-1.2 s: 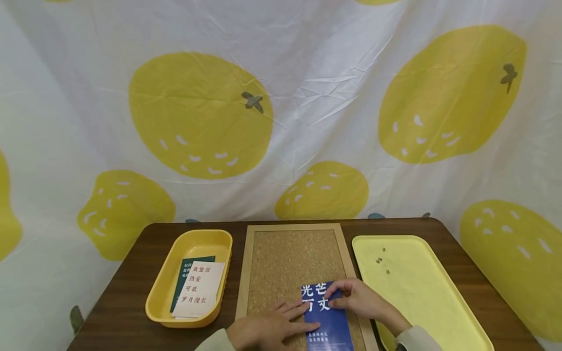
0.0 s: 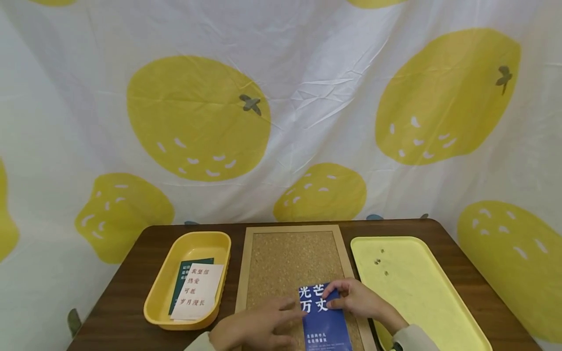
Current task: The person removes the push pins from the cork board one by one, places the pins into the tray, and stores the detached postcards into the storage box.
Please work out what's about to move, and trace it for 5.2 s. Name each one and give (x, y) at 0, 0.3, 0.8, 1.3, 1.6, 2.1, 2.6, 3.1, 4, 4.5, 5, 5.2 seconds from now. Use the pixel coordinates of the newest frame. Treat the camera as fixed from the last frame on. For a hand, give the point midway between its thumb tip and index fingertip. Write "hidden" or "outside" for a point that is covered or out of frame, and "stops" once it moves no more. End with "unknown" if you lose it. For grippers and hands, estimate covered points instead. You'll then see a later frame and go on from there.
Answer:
left hand: (305, 320) (293, 310) (268, 287) (235, 273) (219, 269) (204, 266) (192, 265) (184, 266) (183, 275) stops

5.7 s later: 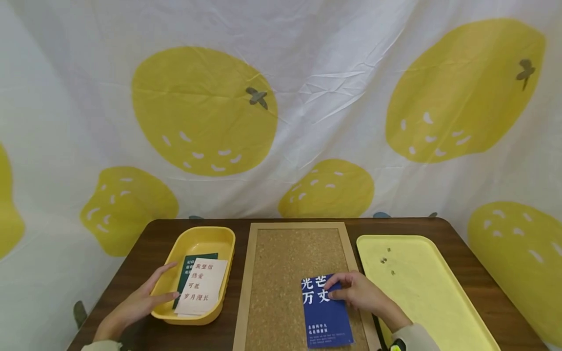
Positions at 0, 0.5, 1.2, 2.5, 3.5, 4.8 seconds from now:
blue postcard with white Chinese text: (326, 310) (314, 298) (294, 287) (250, 271) (220, 273) (207, 281)
right hand: (327, 285) (316, 274) (298, 263) (258, 250) (232, 251) (218, 259)

